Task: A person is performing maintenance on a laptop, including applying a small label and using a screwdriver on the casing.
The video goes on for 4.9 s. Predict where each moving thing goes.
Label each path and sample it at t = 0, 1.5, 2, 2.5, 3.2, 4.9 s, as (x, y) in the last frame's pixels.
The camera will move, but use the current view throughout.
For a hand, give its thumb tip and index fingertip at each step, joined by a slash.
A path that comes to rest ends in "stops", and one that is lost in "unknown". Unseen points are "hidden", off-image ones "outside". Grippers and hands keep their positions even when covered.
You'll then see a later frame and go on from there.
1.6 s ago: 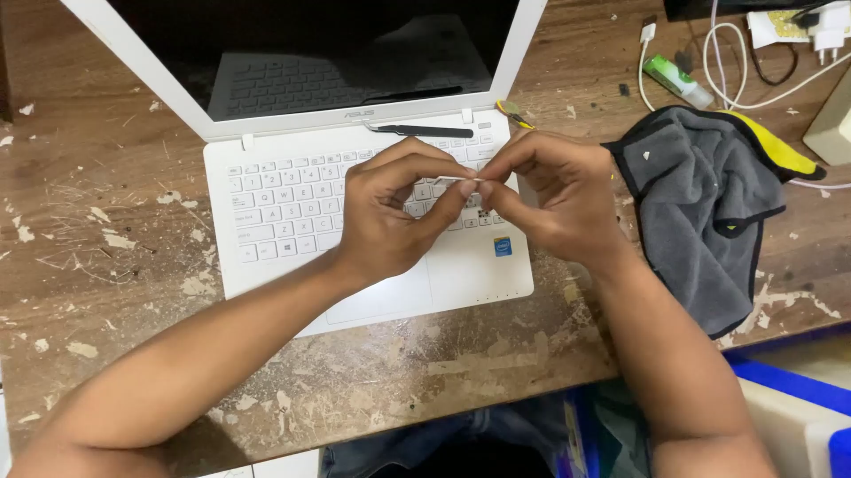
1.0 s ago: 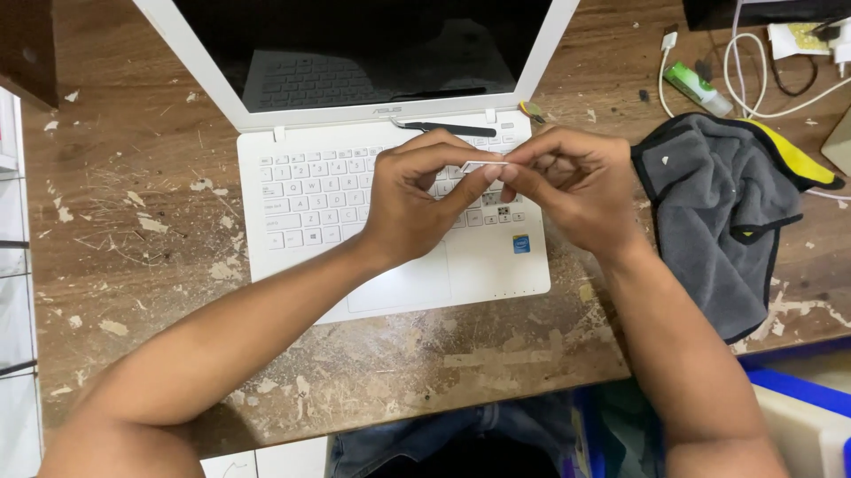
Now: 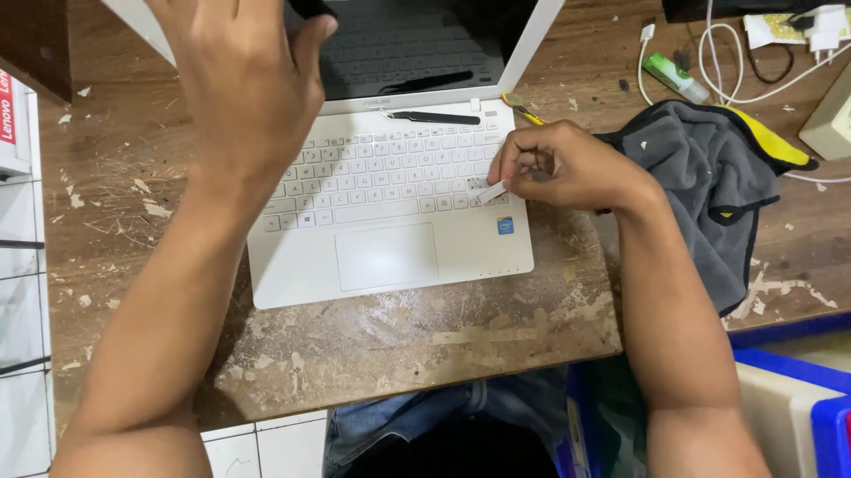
yellow toothbrush: (527, 114) (527, 114) (527, 114) (571, 131) (567, 166) (568, 175)
orange and black screwdriver: hidden (580, 158) (573, 177) (574, 188) stops
right hand: (509, 184)/(509, 188) (582, 162)/(585, 154) (590, 174)/(575, 174) (582, 140)/(573, 129) (568, 159)/(589, 169) (559, 156)/(620, 169)

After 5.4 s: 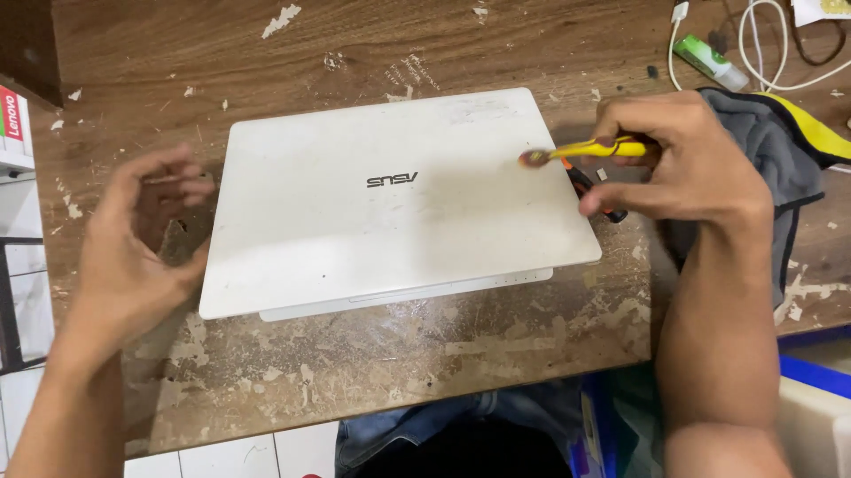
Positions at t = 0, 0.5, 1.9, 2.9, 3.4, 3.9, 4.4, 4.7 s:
white ASUS laptop: (396, 202) (396, 197) (381, 149) stops
long white shift keycap: hidden hidden (550, 194) (557, 191) (558, 188) (515, 162) (495, 174) (500, 184)
yellow toothbrush: (596, 149) (589, 202) (573, 21) (562, 100) stops
left hand: (218, 241)/(186, 158) (313, 273)/(295, 241) (324, 260)/(318, 231) (491, 194)/(491, 180) (485, 193)/(488, 181) (488, 188)/(493, 146) (481, 177)/(488, 166) (476, 176)/(489, 176)
right hand: (574, 209)/(599, 174) (584, 265)/(562, 213) (558, 45)/(568, 31) (571, 202)/(543, 186) (582, 179)/(574, 189) (520, 169)/(527, 160) (499, 180)/(496, 176) (498, 181)/(494, 169)

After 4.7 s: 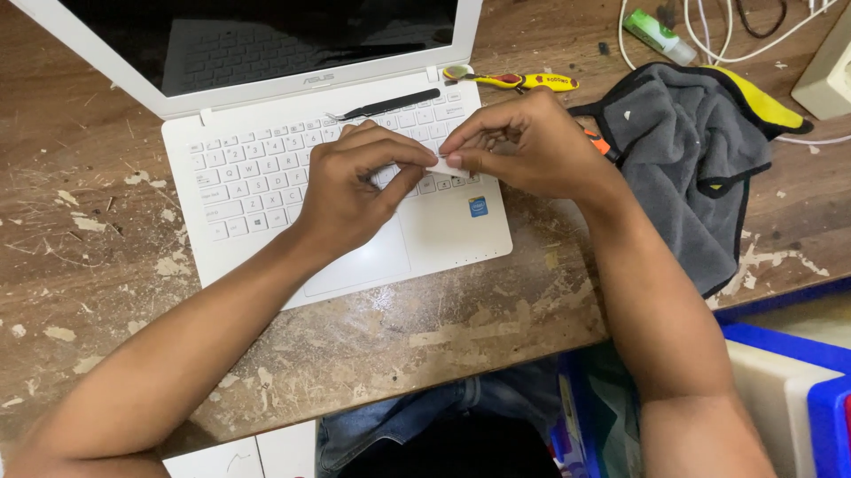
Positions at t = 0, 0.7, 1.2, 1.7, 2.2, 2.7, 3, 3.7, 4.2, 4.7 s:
long white shift keycap: (448, 167) (445, 147) (436, 153) (430, 149) (428, 154) (422, 154) (421, 159) (425, 172) (424, 164) (422, 153)
left hand: (424, 161)/(436, 160) (430, 167)/(428, 125) (423, 166)/(425, 144) (424, 163)/(423, 136) (419, 162)/(422, 129) (420, 156)/(420, 125) (420, 159)/(423, 131) (425, 171)/(431, 141) (424, 167)/(429, 134) (422, 158)/(421, 122)
right hand: (448, 165)/(443, 153) (449, 165)/(443, 142) (436, 167)/(428, 142) (438, 164)/(432, 147) (438, 165)/(430, 141) (439, 167)/(428, 162) (430, 173)/(431, 182) (427, 196)/(434, 201) (444, 184)/(461, 186) (438, 172)/(432, 163)

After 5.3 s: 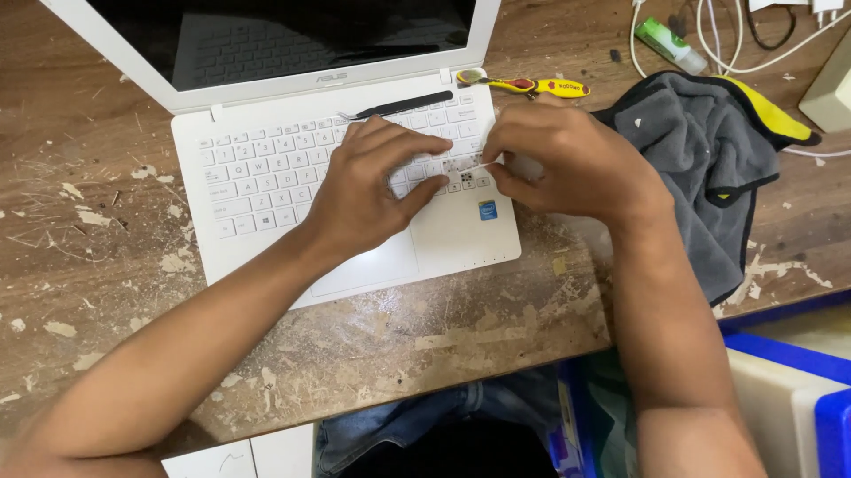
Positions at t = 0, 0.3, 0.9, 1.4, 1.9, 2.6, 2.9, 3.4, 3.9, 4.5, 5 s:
left hand: (437, 177)/(448, 149) (440, 182)/(431, 172) (444, 177)/(434, 165) (442, 176)/(436, 151) (444, 176)/(439, 172) (441, 173)/(438, 179) (440, 171)/(440, 175) (442, 169)/(443, 147) (436, 169)/(443, 152) (440, 176)/(443, 144) (437, 178)/(441, 137)

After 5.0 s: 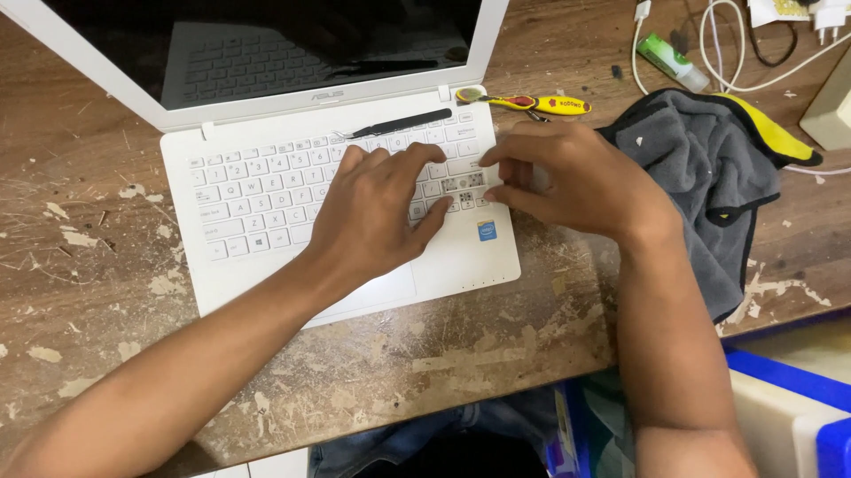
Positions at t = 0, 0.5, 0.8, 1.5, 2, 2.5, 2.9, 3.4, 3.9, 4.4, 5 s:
long white shift keycap: (463, 189) (463, 182) (466, 183) (471, 186) (479, 193) (486, 224) stops
left hand: (436, 201)/(440, 160) (438, 201)/(443, 168) (448, 205)/(445, 192) (442, 218)/(442, 200) (444, 209)/(438, 193) (439, 207)/(441, 164) (432, 217)/(444, 173) (447, 216)/(441, 160) (445, 213)/(438, 149) (443, 229)/(439, 163) (442, 244)/(433, 187)
right hand: (495, 194)/(497, 175) (495, 175)/(493, 163) (485, 177)/(488, 171) (483, 183)/(495, 176) (484, 180)/(501, 176) (483, 160)/(474, 152) (470, 171)/(458, 171) (461, 177)/(453, 166) (460, 176)/(454, 168) (457, 186)/(459, 176) (449, 215)/(451, 201)

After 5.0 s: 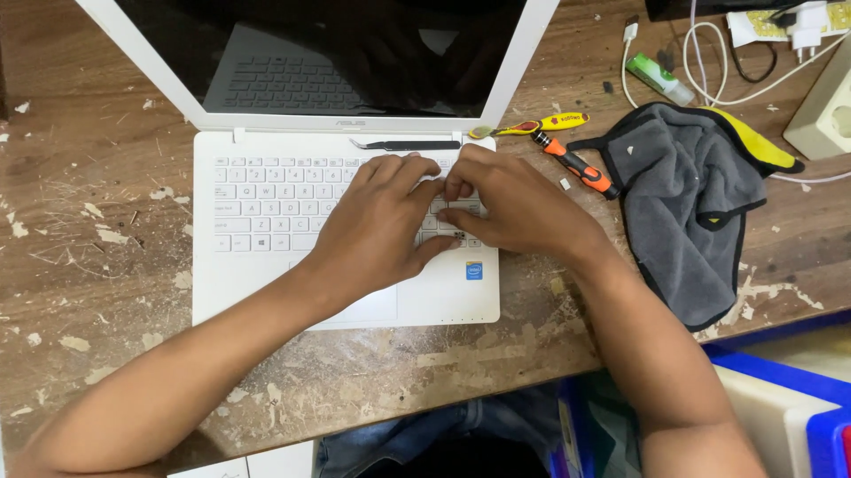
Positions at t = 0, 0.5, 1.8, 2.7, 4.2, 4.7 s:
white enter keycap: hidden hidden (459, 207) (470, 195) (451, 186) (447, 187)
left hand: (444, 242)/(436, 190) (444, 244)/(436, 192) (446, 241)/(439, 192) (449, 203)/(453, 199) (444, 194)/(456, 166) (440, 189)/(447, 180)
right hand: (451, 216)/(452, 203) (448, 217)/(454, 205) (459, 209)/(457, 209) (469, 194)/(461, 173) (462, 203)/(447, 172) (454, 199)/(449, 188)

